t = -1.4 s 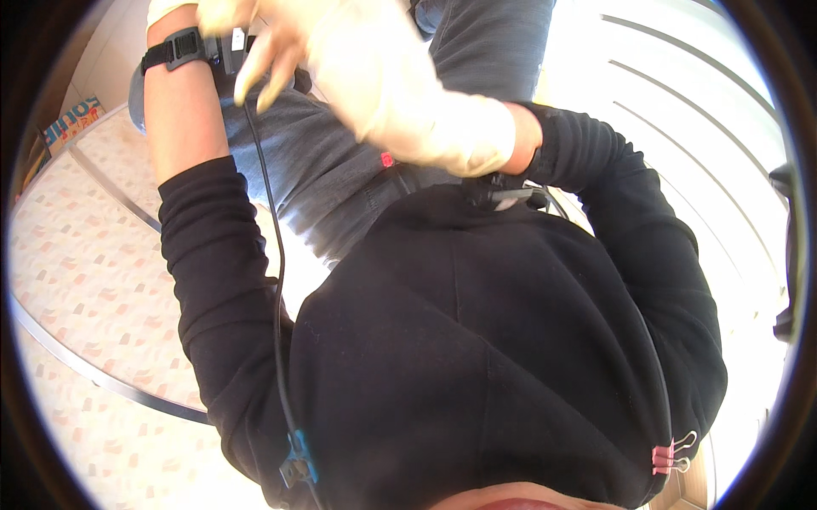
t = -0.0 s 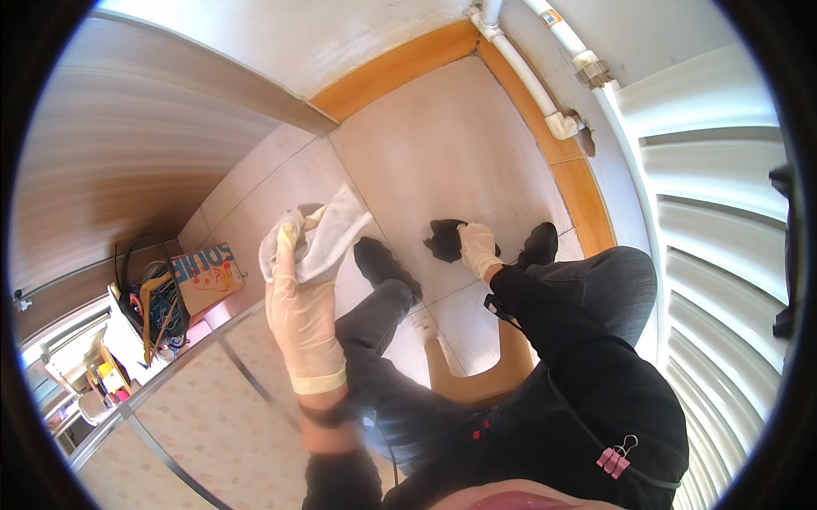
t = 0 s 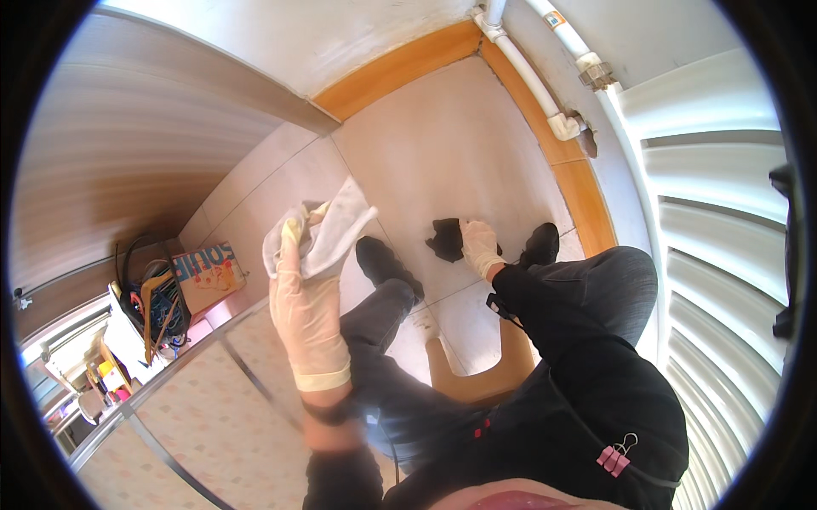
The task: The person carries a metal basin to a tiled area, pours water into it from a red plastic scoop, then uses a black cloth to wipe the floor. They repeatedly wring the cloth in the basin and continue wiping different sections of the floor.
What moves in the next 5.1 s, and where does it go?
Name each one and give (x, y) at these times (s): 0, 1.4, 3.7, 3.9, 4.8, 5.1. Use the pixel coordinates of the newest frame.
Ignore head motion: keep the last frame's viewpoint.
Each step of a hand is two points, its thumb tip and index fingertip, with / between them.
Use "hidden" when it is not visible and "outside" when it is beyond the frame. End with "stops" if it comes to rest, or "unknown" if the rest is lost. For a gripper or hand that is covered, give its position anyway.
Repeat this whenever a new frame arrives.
black cloth: (451, 240) (460, 161) (465, 40) (422, 55) (454, 132) (424, 129)
light gray cloth: (323, 233) (312, 240) (344, 224) (360, 218) (356, 222) (351, 226)
left hand: (286, 229)/(305, 212) (270, 249)/(284, 223) (308, 222)/(314, 209) (328, 217)/(331, 204) (319, 224)/(326, 210) (316, 230)/(321, 218)
right hand: (468, 241)/(466, 229) (489, 155)/(493, 152) (470, 38)/(465, 30) (420, 69)/(424, 58) (454, 129)/(488, 112) (420, 140)/(419, 126)

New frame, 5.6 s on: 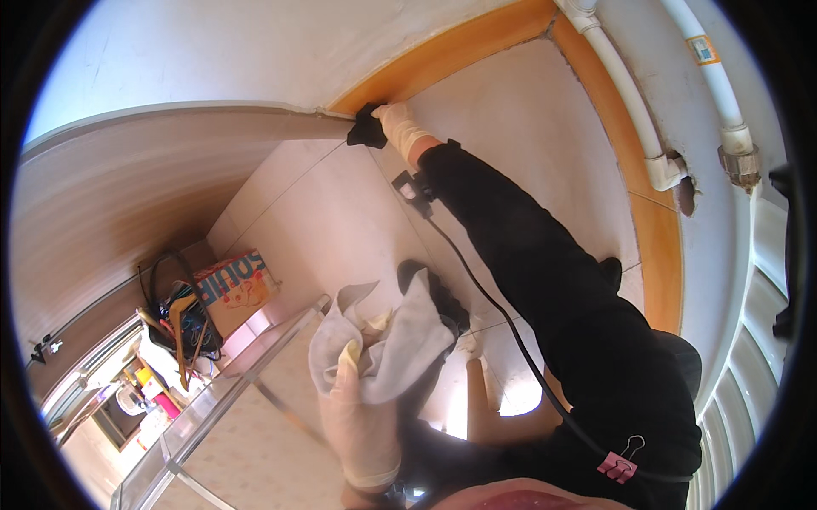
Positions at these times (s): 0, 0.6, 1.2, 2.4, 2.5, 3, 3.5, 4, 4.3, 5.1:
black cloth: (369, 126) (505, 36) (457, 67) hidden hidden (619, 102) (640, 201) (636, 208) (635, 213) (630, 246)
light gray cloth: (383, 339) (388, 339) (409, 338) (363, 389) (359, 388) (353, 384) (357, 389) (363, 406) (374, 400) (378, 375)
left hand: (338, 356)/(342, 315) (345, 356)/(356, 319) (361, 360)/(366, 314) (299, 413)/(320, 359) (297, 415)/(318, 361) (286, 412)/(296, 359) (311, 410)/(295, 363) (373, 423)/(323, 388) (324, 417)/(331, 375) (391, 396)/(338, 358)
right hand: (370, 118)/(373, 113) (510, 20)/(516, 27) (459, 54)/(467, 49) (631, 245)/(633, 243) (605, 194)/(610, 193) (618, 129)/(617, 116) (637, 224)/(639, 221) (667, 336)/(671, 324) (636, 242)/(638, 231) (630, 261)/(631, 254)

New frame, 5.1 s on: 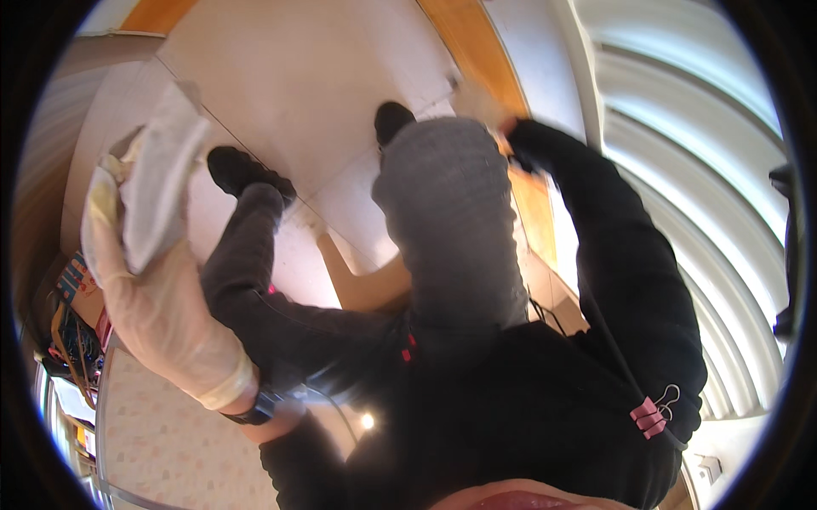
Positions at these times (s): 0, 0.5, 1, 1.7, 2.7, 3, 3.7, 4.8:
black cloth: (456, 85) (514, 180) (492, 109) (491, 131) (510, 175) (494, 156) (413, 78) (402, 32)
light gray cloth: (152, 176) (147, 167) (153, 189) (217, 201) (181, 219) (172, 223) (166, 241) (178, 266)
left hand: (172, 203)/(110, 168) (160, 209)/(116, 178) (157, 210)/(126, 190) (220, 208)/(197, 187) (190, 237)/(153, 215) (182, 240)/(149, 221) (169, 245)/(134, 229) (158, 295)/(143, 258)
right hand: (459, 98)/(459, 93) (517, 203)/(519, 195) (499, 138)/(501, 128) (491, 155)/(494, 147) (514, 199)/(516, 192) (529, 250)/(528, 250) (435, 77)/(420, 70) (435, 31)/(426, 19)

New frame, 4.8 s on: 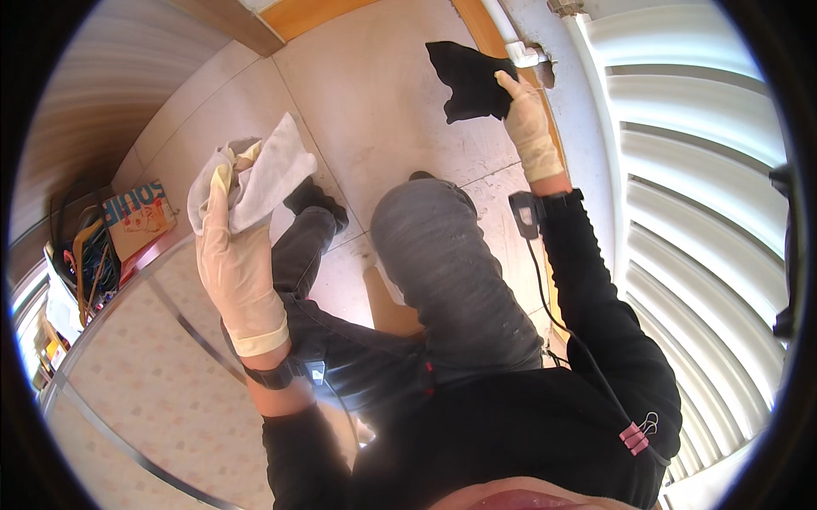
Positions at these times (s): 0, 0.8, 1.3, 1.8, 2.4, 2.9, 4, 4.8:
black cloth: (471, 82) (434, 77) (430, 65) (420, 12) (413, 7) (461, 72) (288, 85) (253, 67)
light gray cloth: (257, 177) (261, 183) (248, 202) (250, 215) (253, 203) (250, 213) (250, 219) hidden
left hand: (228, 188)/(229, 160) (228, 190)/(235, 169) (214, 207)/(225, 196) (219, 219)/(227, 215) (221, 208)/(229, 203) (210, 222)/(220, 215) (216, 228)/(221, 226) unknown
right hand: (496, 83)/(490, 75) (456, 82)/(472, 71) (411, 81)/(419, 50) (403, 7)/outside (409, 10)/outside (462, 75)/(457, 50) (276, 94)/(263, 92) (247, 78)/(235, 61)

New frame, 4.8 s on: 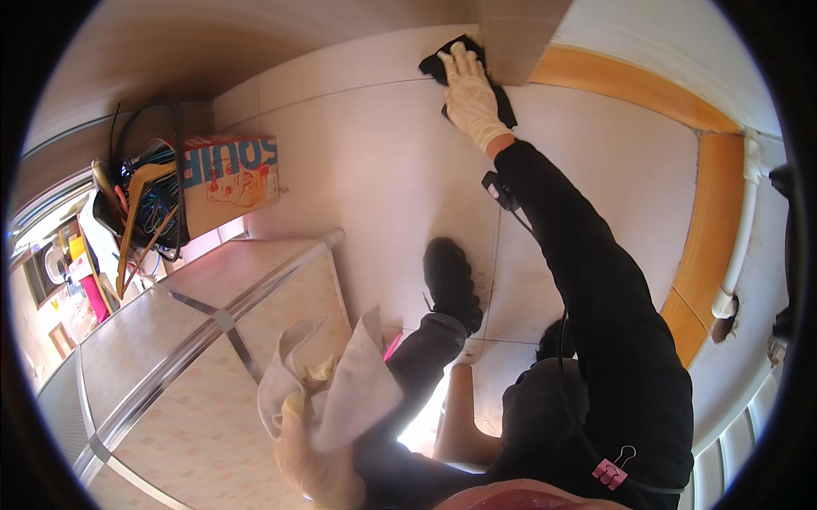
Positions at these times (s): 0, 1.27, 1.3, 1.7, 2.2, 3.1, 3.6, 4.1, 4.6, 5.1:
black cloth: (465, 76) (418, 159) (420, 171) (433, 76) (470, 119) (530, 117) (467, 100) (493, 121) (505, 122) (458, 98)
light gray cloth: hidden (338, 377) (342, 377) (343, 370) (344, 374) (387, 381) (382, 371) (371, 372) (364, 372) (362, 381)
right hand: (450, 85)/(446, 53) (397, 154)/(381, 156) (395, 168)/(382, 172) (427, 80)/(409, 62) (469, 128)/(447, 120) (527, 117)/(516, 89) (458, 111)/(435, 95) (483, 122)/(462, 106) (495, 115)/(481, 103) (453, 94)/(433, 87)

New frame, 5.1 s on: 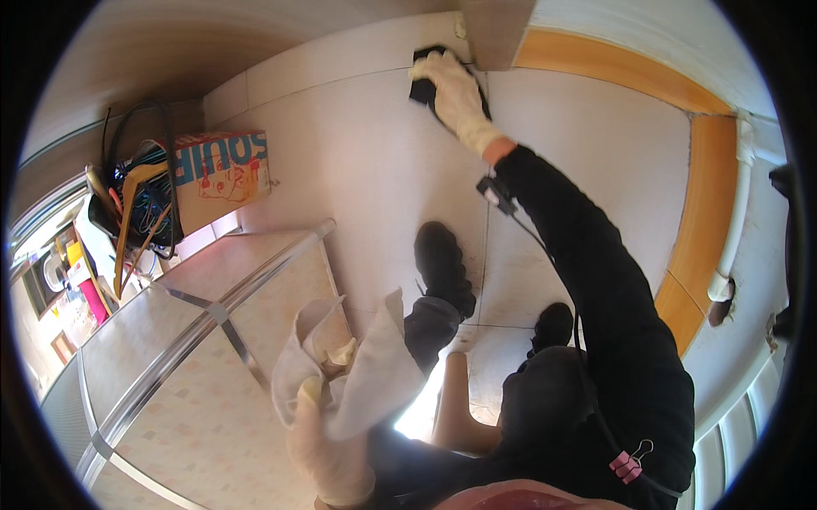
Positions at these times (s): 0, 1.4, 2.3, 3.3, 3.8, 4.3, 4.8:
black cloth: (443, 84) (467, 86) (455, 99) (464, 105) (498, 183) (460, 181) (482, 196)
light gray cloth: (350, 366) (353, 378) (338, 373) (346, 365) (362, 374) (391, 401) (369, 440)
left hand: (295, 393)/(304, 340) (301, 413)/(322, 350) (281, 400)/(296, 360) (305, 395)/(300, 341) (303, 409)/(306, 346) (348, 429)/(339, 368) (338, 454)/(344, 415)
right hand: (438, 81)/(417, 74) (454, 85)/(455, 65) (453, 96)/(429, 81) (467, 127)/(444, 100) (501, 179)/(482, 160) (458, 194)/(437, 182) (484, 176)/(478, 173)

